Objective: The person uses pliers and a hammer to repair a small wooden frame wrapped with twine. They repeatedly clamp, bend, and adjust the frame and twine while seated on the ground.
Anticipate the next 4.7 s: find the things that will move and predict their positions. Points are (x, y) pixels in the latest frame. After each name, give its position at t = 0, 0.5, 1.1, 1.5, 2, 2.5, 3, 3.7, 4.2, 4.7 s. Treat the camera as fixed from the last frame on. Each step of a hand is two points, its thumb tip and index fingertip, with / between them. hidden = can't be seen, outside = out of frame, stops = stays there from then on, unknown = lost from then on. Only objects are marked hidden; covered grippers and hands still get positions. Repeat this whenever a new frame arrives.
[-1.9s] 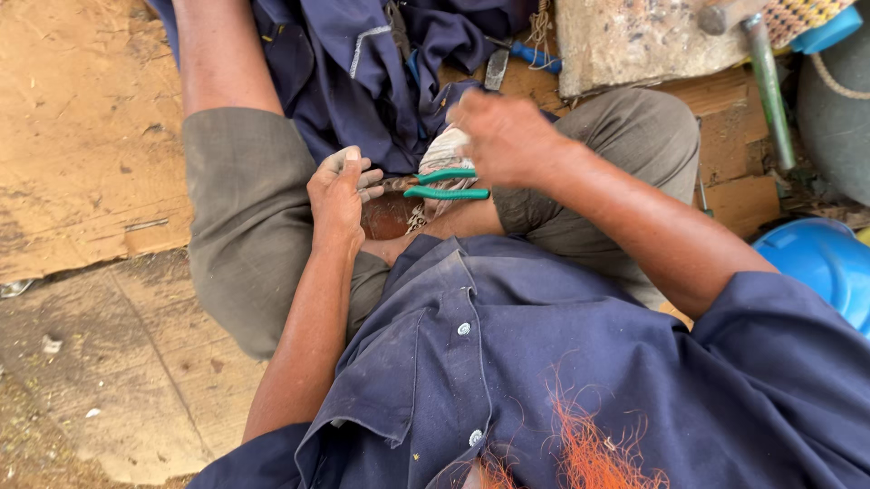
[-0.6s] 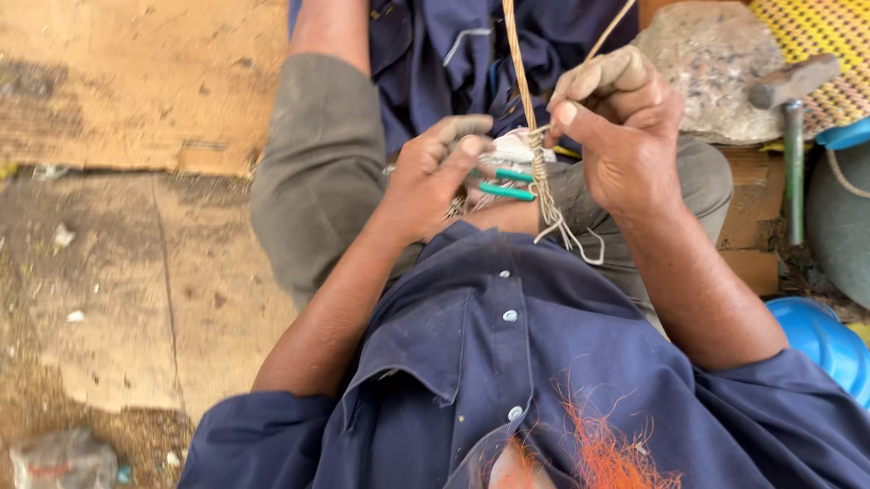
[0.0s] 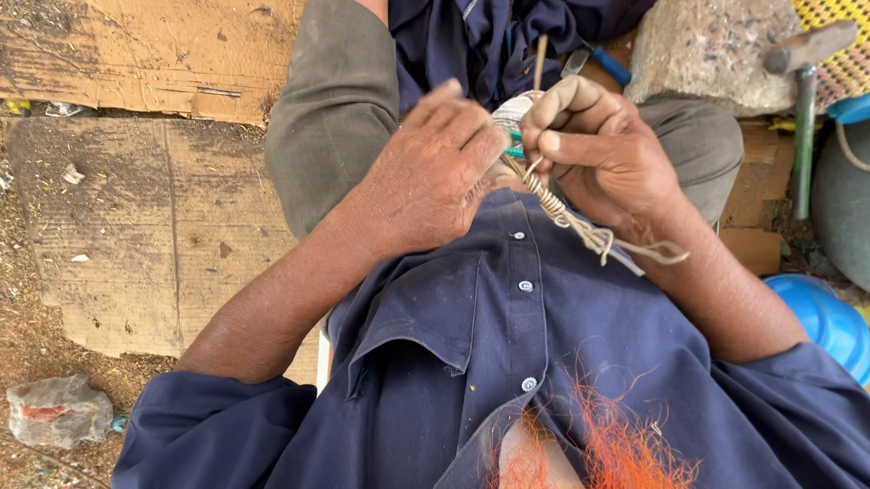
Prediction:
green-handled pliers: (513, 141) (513, 141) (513, 141) (481, 132) (509, 145) (499, 155) (494, 161) (492, 83) (475, 101) (428, 129)
twisted wire bundle with frayed end: (546, 197) (538, 246) (458, 128) (431, 77) (409, 40) (443, 52) (457, 73) outside (474, 1) (477, 73)
left hand: (503, 180)/(504, 143) (506, 237)/(491, 224) (425, 137)/(426, 136) (406, 125)/(418, 116) (405, 103)/(419, 82) (431, 131)/(439, 89) (436, 151)/(443, 96) (435, 80)/(479, 87) (495, 74)/(508, 98) (453, 105)/(439, 130)
right hand: (547, 138)/(547, 123) (525, 225)/(492, 182) (534, 108)/(534, 87) (490, 160)/(504, 136) (518, 188)/(503, 162) (510, 203)/(497, 172) (505, 208)/(513, 190) (482, 142)/(506, 116) (483, 157)/(495, 131) (533, 115)/(540, 66)

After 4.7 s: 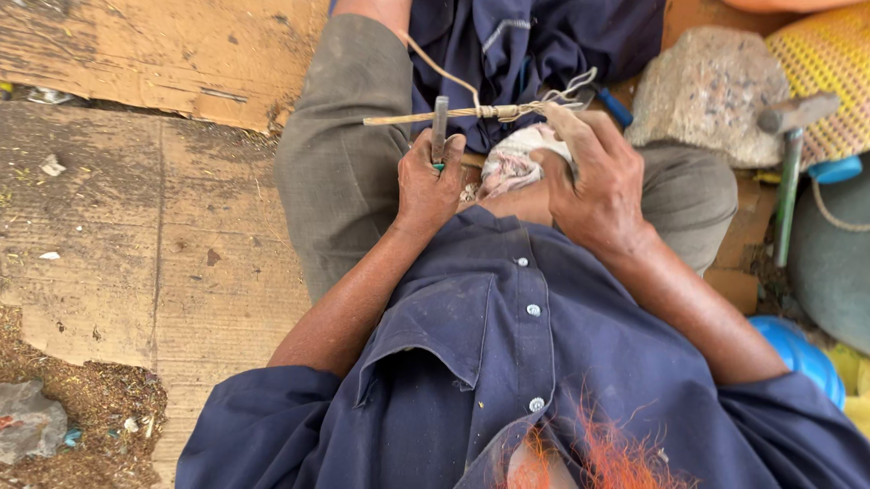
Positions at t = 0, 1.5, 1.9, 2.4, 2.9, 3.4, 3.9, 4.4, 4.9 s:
twisted wire bundle with frayed end: (495, 111) (516, 133) (518, 130) (524, 134) (513, 132) (502, 125) (493, 121) (499, 115) (488, 113)
left hand: (464, 136)/(448, 158) (487, 163)/(477, 190) (489, 160)/(480, 177) (492, 161)/(478, 176) (485, 154)/(477, 174) (480, 151)/(465, 184) (467, 146)/(464, 172) (474, 143)/(462, 166) (466, 137)/(461, 166)
right hand: (541, 152)/(553, 111) (567, 143)/(569, 143) (564, 145)/(562, 138) (567, 143)/(557, 135) (558, 158)/(557, 152) (560, 156)/(563, 161) (540, 162)/(551, 145) (523, 117)/(496, 128) (523, 124)/(515, 147)

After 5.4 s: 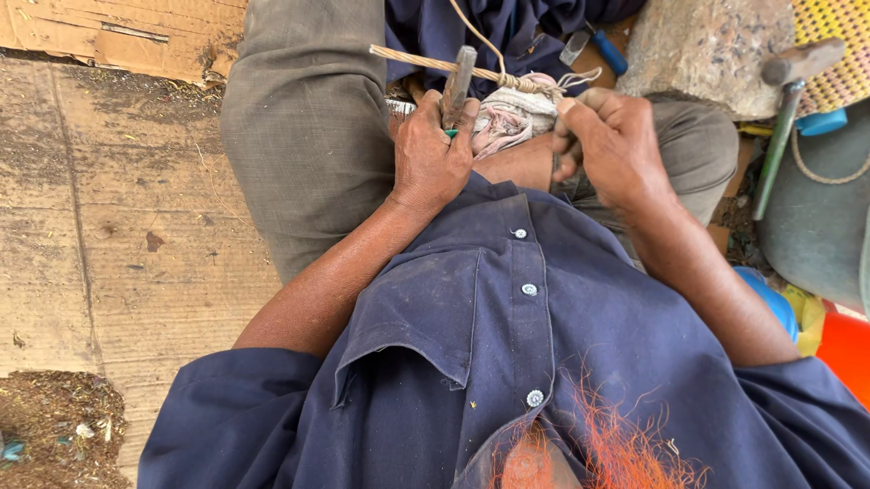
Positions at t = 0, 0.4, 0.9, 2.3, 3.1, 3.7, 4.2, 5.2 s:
green-handled pliers: (451, 125) (455, 122) (460, 130) (415, 87) (428, 80) (428, 68) (426, 84) (448, 95)
twisted wire bundle with frayed end: (514, 82) (523, 80) (534, 92) (469, 16) (493, 14) outside (489, 19) (523, 47)
yellow-handled wire cutters: hidden hidden hidden (654, 109) (664, 53) (671, 6) (593, 166) (567, 121)
left hand: (478, 103)/(454, 129) (490, 109)/(464, 128) (492, 124)/(481, 124) (446, 61)/(436, 88) (461, 61)/(448, 91) (463, 45)/(448, 82) (457, 62)/(445, 97) (480, 75)/(453, 102)
right hand: (565, 100)/(562, 128) (586, 92)/(603, 106) (612, 76)/(618, 96) (832, 165)/(812, 167) (570, 99)/(567, 88) (689, 28)/(698, 51) (595, 193)/(575, 194) (581, 141)/(537, 156)

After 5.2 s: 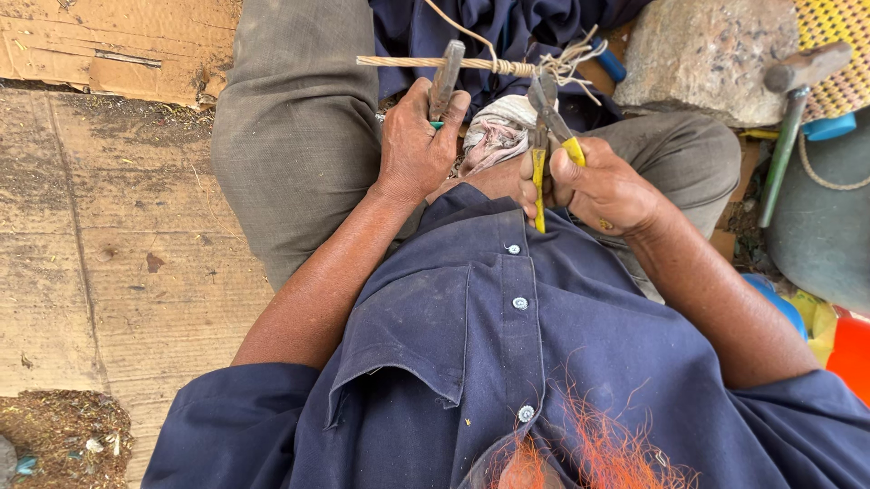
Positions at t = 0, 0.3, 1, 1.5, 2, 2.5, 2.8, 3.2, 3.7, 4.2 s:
twisted wire bundle with frayed end: (508, 67) (509, 67) (515, 74) (514, 73) (482, 44) (490, 49) (498, 52) stops
yellow-handled wire cutters: (552, 139) (558, 137) (562, 137) (557, 138) (570, 148) (556, 133) (555, 135) (577, 143) (564, 141) (550, 134)
left hand: (468, 96)/(444, 121) (470, 95)/(445, 119) (474, 97)/(448, 121) (476, 98)/(453, 121) (457, 80)/(444, 108) (459, 83)/(445, 114) (464, 88)/(442, 121) (465, 90)/(445, 122) stops
right hand: (566, 157)/(526, 172) (576, 157)/(533, 175) (578, 150)/(539, 176) (562, 155)/(534, 177) (576, 163)/(548, 191) (551, 151)/(531, 170) (540, 155)/(534, 174) (559, 158)/(555, 177) (546, 159)/(546, 180) (529, 147)/(538, 161)

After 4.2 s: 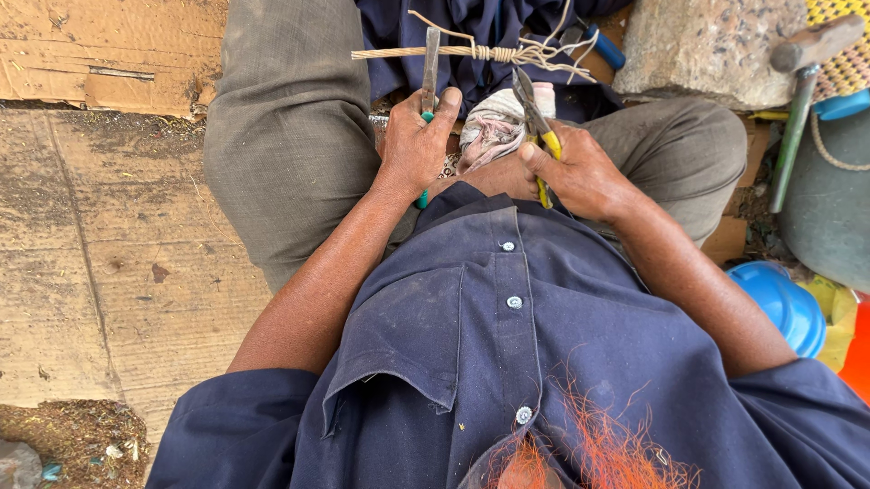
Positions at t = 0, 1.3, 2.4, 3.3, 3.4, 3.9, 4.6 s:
yellow-handled wire cutters: (541, 133) (526, 127) (529, 133) (532, 129) (531, 129) (523, 133) (515, 146)
left hand: (460, 93)/(445, 127) (452, 103)/(449, 144) (452, 100)/(451, 140) (456, 104)/(454, 144) (457, 106)/(455, 143) (455, 104)/(450, 151) (456, 94)/(451, 132)
right hand: (521, 147)/(531, 161) (503, 136)/(522, 136) (508, 141)/(520, 152) (511, 132)/(526, 150) (511, 131)/(524, 153) (515, 124)/(502, 159) (535, 125)/(499, 173)

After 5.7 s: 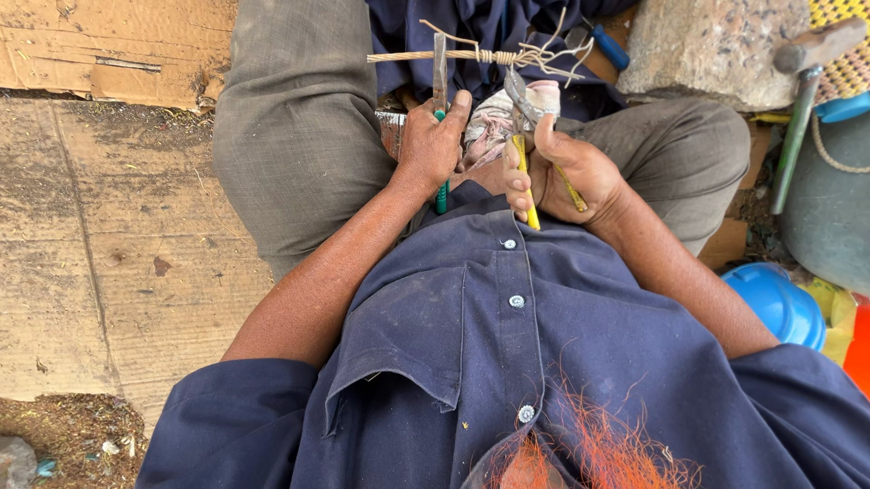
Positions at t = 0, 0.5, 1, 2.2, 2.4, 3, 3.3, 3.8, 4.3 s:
twisted wire bundle with frayed end: (493, 57) (501, 65) (518, 66) (477, 52) (480, 48) (481, 53) (476, 52) (474, 45) (490, 55)
yellow-handled wire cutters: (530, 133) (536, 139) (567, 134) hidden hidden outside (804, 39) (817, 32) (817, 32)
left hand: (466, 93)/(460, 131) (472, 96)/(468, 130) (481, 98)/(466, 121) (452, 84)/(445, 125) (453, 84)/(445, 124) (454, 86)/(448, 126) (453, 84)/(449, 126) (450, 83)/(446, 130) (460, 86)/(453, 129)
right hand: (553, 114)/(512, 165) (550, 126)/(521, 175) (549, 146)/(579, 144) (714, 67)/(738, 53) (717, 57)/(743, 41) (800, 19)/(831, 4) (791, 61)/(818, 61) (688, 114)/(716, 88) (591, 206)/(573, 191)

